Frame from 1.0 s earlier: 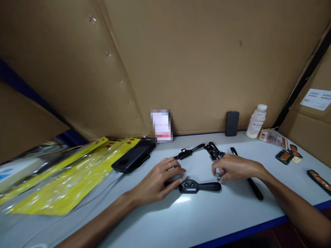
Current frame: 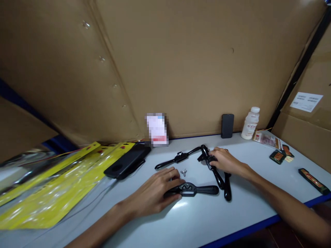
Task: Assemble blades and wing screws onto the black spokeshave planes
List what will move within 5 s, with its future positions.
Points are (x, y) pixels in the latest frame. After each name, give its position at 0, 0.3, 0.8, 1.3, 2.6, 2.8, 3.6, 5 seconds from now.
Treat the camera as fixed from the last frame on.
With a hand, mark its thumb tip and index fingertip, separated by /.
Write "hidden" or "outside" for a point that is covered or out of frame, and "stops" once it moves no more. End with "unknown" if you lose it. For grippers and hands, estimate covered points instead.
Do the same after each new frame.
black spokeshave plane: (212, 164) (199, 169) (195, 174) stops
slotted steel blade: hidden hidden hidden (219, 156) (184, 187) stops
left hand: (180, 194)/(186, 187) (182, 192)/(188, 186) (182, 193)/(188, 183) (175, 189)/(180, 191) (172, 189)/(174, 189) (172, 175)/(178, 172) stops
right hand: (212, 162)/(210, 159) (207, 157)/(201, 154) (215, 169)/(211, 159) (216, 165)/(217, 160) (196, 191)/(196, 187) (201, 192)/(199, 191) (212, 150)/(210, 151) (199, 157)/(194, 156)

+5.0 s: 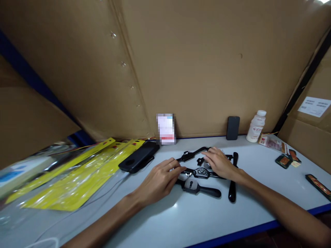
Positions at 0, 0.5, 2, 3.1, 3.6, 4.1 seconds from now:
black blade cap plate: (201, 161) (201, 162) (191, 185) (189, 186) stops
left hand: (178, 172)/(187, 170) (179, 172)/(187, 171) (187, 187)/(192, 181) (183, 176)/(184, 181) (182, 177)/(185, 181) (175, 177)/(179, 182)
right hand: (205, 157)/(200, 156) (203, 164)/(199, 161) (202, 189)/(200, 188) (201, 191)/(199, 189) stops

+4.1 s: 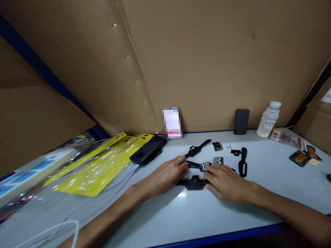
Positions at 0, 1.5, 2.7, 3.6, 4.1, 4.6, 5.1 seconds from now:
left hand: (182, 170)/(186, 175) (196, 175)/(197, 180) (196, 177)/(201, 178) (191, 181)/(195, 179) (192, 181)/(198, 174) (195, 180)/(200, 183) (193, 180)/(199, 184)

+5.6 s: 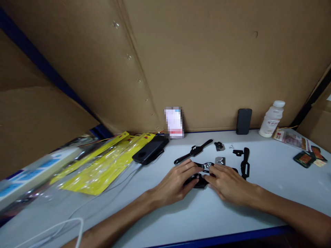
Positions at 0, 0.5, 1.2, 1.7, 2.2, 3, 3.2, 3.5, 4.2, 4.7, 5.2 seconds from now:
left hand: (198, 178)/(204, 174) (200, 180)/(202, 176) (193, 177)/(200, 185) (196, 179)/(200, 183) (200, 183)/(198, 185) (196, 176)/(199, 181) (196, 177)/(197, 183) (198, 179)/(200, 183) (195, 178)/(205, 177) (200, 181)/(199, 186) (194, 178)/(205, 178)

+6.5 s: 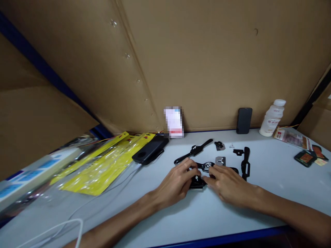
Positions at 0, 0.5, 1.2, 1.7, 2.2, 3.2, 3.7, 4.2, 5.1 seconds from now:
left hand: (189, 176)/(200, 177) (188, 173)/(201, 169) (197, 178)/(201, 181) (198, 177)/(200, 176) (198, 176)/(196, 177) (198, 189)/(189, 184) (191, 169)/(194, 174) (197, 179)/(197, 178) (197, 177)/(201, 182)

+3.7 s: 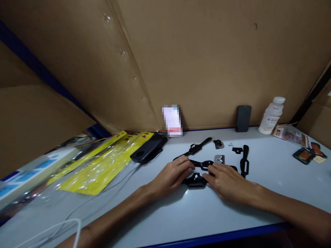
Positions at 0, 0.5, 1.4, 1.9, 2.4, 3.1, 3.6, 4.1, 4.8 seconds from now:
black spokeshave plane: (196, 181) (197, 181) (196, 182) (197, 178) (196, 178) (198, 179) (197, 180) (187, 159) (187, 156)
black spokeshave plane: (207, 165) (207, 165) (207, 165) (207, 165) (207, 165) (207, 165) (214, 159) (229, 153) (229, 150)
black blade cap plate: (196, 179) (198, 179) (197, 180) (197, 176) (196, 176) (198, 177) (198, 179) (187, 158) (186, 155)
silver wing screw: (196, 176) (196, 176) (197, 174) (197, 173) (196, 173) (198, 174) hidden hidden (185, 154)
left hand: (190, 168)/(193, 172) (196, 177)/(196, 176) (196, 176)/(199, 181) (186, 166)/(195, 165) (186, 169)/(195, 170) (196, 183)/(203, 172) (196, 184)/(201, 175) (187, 163)/(186, 156) (184, 161)/(182, 157)
right hand: (212, 181)/(206, 179) (211, 180)/(206, 179) (211, 182)/(206, 180) (213, 177)/(207, 176) (224, 150)/(220, 151) (221, 155)/(219, 149) (221, 161)/(215, 158) (247, 136)/(245, 137) (230, 150)/(229, 151)

